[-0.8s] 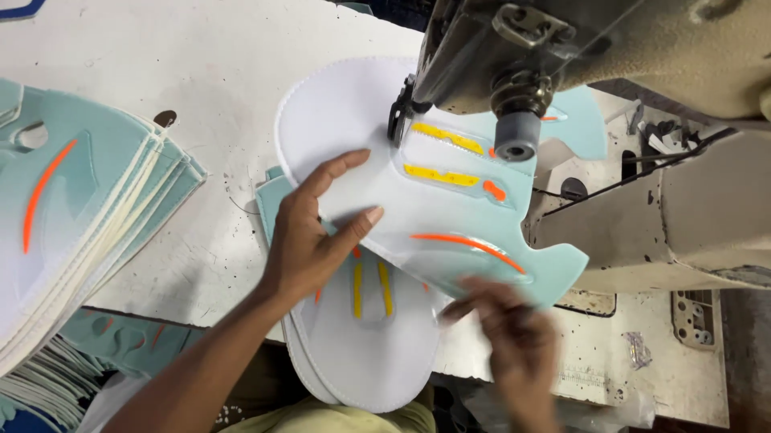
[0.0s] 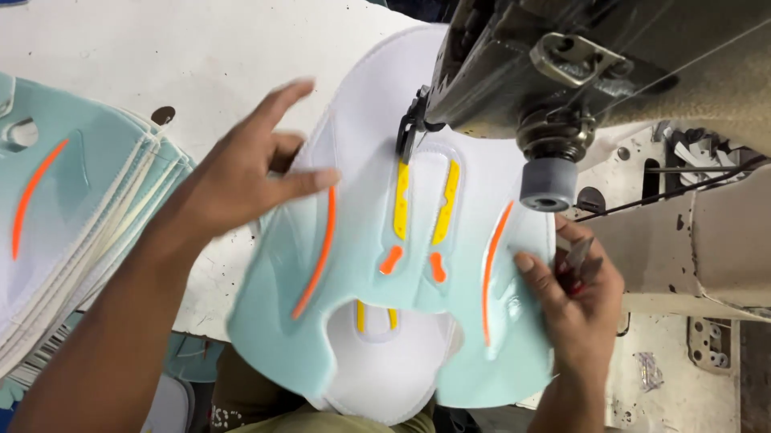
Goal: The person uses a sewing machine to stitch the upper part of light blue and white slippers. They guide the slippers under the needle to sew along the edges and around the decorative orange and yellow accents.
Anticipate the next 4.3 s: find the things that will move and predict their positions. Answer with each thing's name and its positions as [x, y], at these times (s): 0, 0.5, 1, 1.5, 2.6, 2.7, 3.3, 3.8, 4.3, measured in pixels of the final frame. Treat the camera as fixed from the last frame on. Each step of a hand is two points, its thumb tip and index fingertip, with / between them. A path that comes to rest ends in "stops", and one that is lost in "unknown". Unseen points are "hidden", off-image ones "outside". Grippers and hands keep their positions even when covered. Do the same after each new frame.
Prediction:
light blue and white slipper upper: [424, 202] [412, 169] [415, 108] [412, 77] [412, 77] [412, 77] [412, 77] [412, 77] [428, 19]
light blue and white slipper upper: [376, 322] [376, 322] [376, 322] [373, 300] [386, 318] [386, 300] [390, 223] [409, 196] [414, 183]
red-handled thread snips: [575, 267] [553, 252] [504, 279] [474, 296] [539, 330] [539, 321] [545, 262] [559, 223] hidden
left hand: [333, 185]/[317, 91] [312, 174]/[304, 108] [318, 131]/[305, 69] [301, 280]/[265, 238] [330, 245]/[322, 208] [325, 236]/[324, 199] [333, 153]/[330, 119] [346, 134]/[338, 98] [323, 42]/[327, 27]
right hand: [515, 258]/[533, 228] [499, 232]/[525, 196] [512, 173]/[527, 188] [450, 293]/[464, 294] [485, 303]/[508, 276] [482, 301]/[497, 276] [485, 243]/[498, 221] [506, 211]/[511, 201] [492, 135]/[508, 126]

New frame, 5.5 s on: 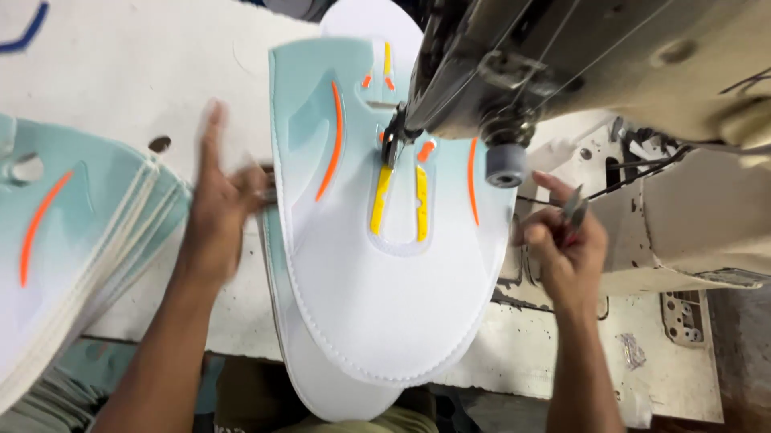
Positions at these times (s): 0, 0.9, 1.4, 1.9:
light blue and white slipper upper: [401, 202] [411, 156] [425, 146] [443, 164]
red-handled thread snips: [571, 216] [539, 173] [554, 183] [484, 283]
left hand: [269, 174]/[224, 107] [355, 195]/[355, 148] [367, 166]/[376, 121] [356, 121]/[340, 67]
right hand: [522, 215]/[532, 184] [481, 179]/[486, 150] [490, 190]/[498, 167] [438, 266]/[453, 234]

